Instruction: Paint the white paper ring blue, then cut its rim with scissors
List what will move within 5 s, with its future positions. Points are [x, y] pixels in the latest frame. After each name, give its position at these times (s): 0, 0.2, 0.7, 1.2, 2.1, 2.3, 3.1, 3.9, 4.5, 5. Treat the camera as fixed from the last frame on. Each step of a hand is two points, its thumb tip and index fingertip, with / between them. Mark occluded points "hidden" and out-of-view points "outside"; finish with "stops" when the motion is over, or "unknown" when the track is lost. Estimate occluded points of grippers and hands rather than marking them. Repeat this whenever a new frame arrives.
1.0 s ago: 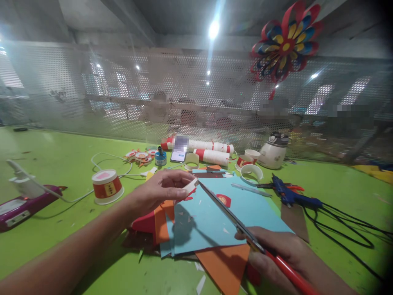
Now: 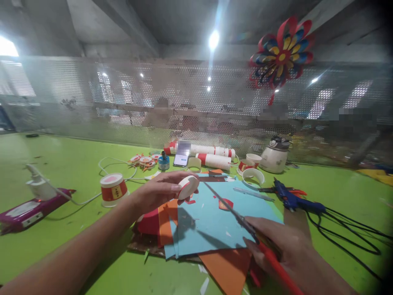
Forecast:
white paper cup-bottom ring: [189, 188] [189, 189] [189, 191] [188, 183] [196, 178] [201, 177] [217, 207] [221, 236] [188, 177] [192, 186]
red and yellow handled scissors: [253, 234] [261, 219] [254, 235] [255, 233] [279, 222] [266, 207] [249, 194] [245, 205] [247, 210] [255, 236]
left hand: [182, 190]/[196, 180] [184, 193]/[198, 179] [186, 200]/[198, 183] [185, 183]/[194, 170] [192, 169]/[205, 167] [196, 169]/[203, 165] [204, 190]/[221, 188] [214, 238]/[227, 216] [187, 187]/[194, 168] [191, 190]/[197, 176]
right hand: [250, 241]/[241, 240] [259, 230]/[243, 210] [242, 237]/[232, 227] [244, 229]/[233, 217] [262, 222]/[261, 238] [245, 205]/[249, 223] [229, 205]/[222, 191] [233, 236]/[221, 210] [239, 211]/[231, 220] [250, 241]/[238, 244]

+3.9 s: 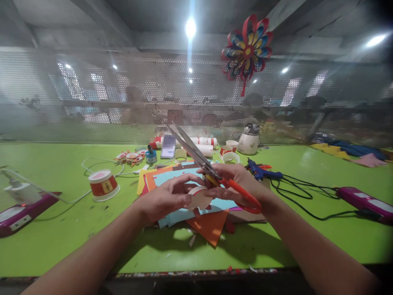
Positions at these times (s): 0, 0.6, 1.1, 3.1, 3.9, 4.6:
white paper cup-bottom ring: [199, 197] [172, 162] [177, 169] [172, 170] [173, 172] [174, 173]
red and yellow handled scissors: [215, 174] [218, 178] [224, 194] hidden [219, 204] [218, 204]
left hand: [193, 199]/[204, 185] [172, 169]/[177, 155] [176, 173]/[181, 161] [169, 177]/[178, 162] stops
right hand: [207, 196]/[198, 180] [211, 179]/[209, 189] [218, 197]/[214, 205] unknown

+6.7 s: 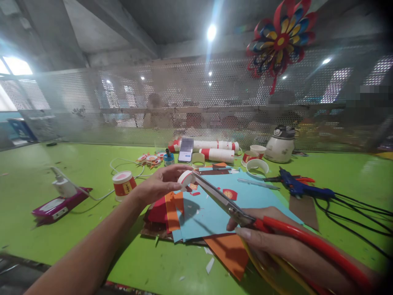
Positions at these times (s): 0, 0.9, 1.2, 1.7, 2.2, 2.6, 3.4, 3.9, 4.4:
red and yellow handled scissors: [252, 222] [250, 220] [249, 218] [249, 219] [247, 221] [248, 221] [247, 219] [243, 224] [240, 224]
left hand: [181, 188]/[193, 171] [182, 190]/[194, 173] [183, 189]/[196, 174] [184, 189]/[196, 174] [183, 188]/[195, 173] [182, 189]/[195, 175] [180, 185]/[193, 172] [190, 185]/[193, 162] [195, 187]/[193, 165]
right hand: [254, 259]/[244, 249] [235, 223]/[266, 259] [235, 221]/[264, 251] [235, 223]/[262, 252] [232, 225]/[260, 257] [233, 219]/[260, 248] [237, 226]/[253, 246] [231, 222]/[231, 233] [234, 223]/[225, 221]

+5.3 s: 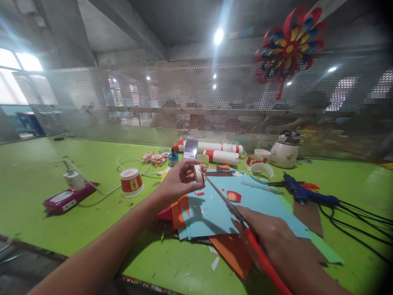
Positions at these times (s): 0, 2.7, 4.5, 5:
white paper cup-bottom ring: [199, 175] [188, 182] stops
left hand: [206, 187]/[200, 167] [184, 168]/[195, 186] stops
right hand: [247, 226]/[229, 218] [243, 234]/[252, 259] [249, 235]/[252, 249] [247, 233]/[259, 261]

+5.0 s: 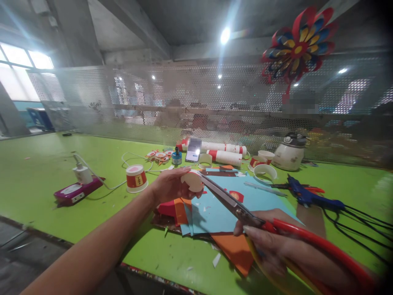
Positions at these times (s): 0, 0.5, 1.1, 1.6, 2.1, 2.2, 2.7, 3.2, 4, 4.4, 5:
white paper cup-bottom ring: [193, 181] [194, 175] [196, 172] [198, 174] [198, 175] [198, 175] [199, 175] [195, 172] [196, 169] [196, 170] [197, 167]
red and yellow handled scissors: [255, 222] [255, 218] [251, 223] [252, 222] [251, 223] [251, 223] [252, 224] [253, 212] [243, 217] stops
left hand: [190, 168]/[197, 186] [193, 166]/[198, 178] [192, 172]/[202, 166] [196, 177]/[205, 170] [196, 178]/[206, 172] [196, 178]/[205, 172] [196, 179]/[206, 174] [193, 176]/[201, 165] [204, 179]/[199, 163] [201, 179]/[201, 158] [203, 177]/[201, 155]
right hand: [249, 231]/[261, 259] [245, 223]/[249, 249] [239, 231]/[232, 223] [240, 224]/[232, 225] [241, 226]/[236, 232] [242, 225]/[236, 231] [237, 227]/[239, 238] [246, 213]/[246, 228] [252, 222]/[235, 204] [252, 222]/[236, 204] [255, 217]/[237, 199]

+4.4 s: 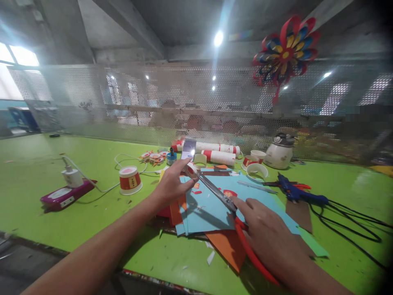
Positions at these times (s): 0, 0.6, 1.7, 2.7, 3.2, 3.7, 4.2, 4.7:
right hand: [244, 219]/[230, 202] [247, 214]/[230, 198] [246, 211]/[229, 195] [246, 212]/[231, 196] [249, 213]/[230, 197] [244, 214]/[228, 203] [238, 209]/[227, 200] [234, 217]/[226, 219]

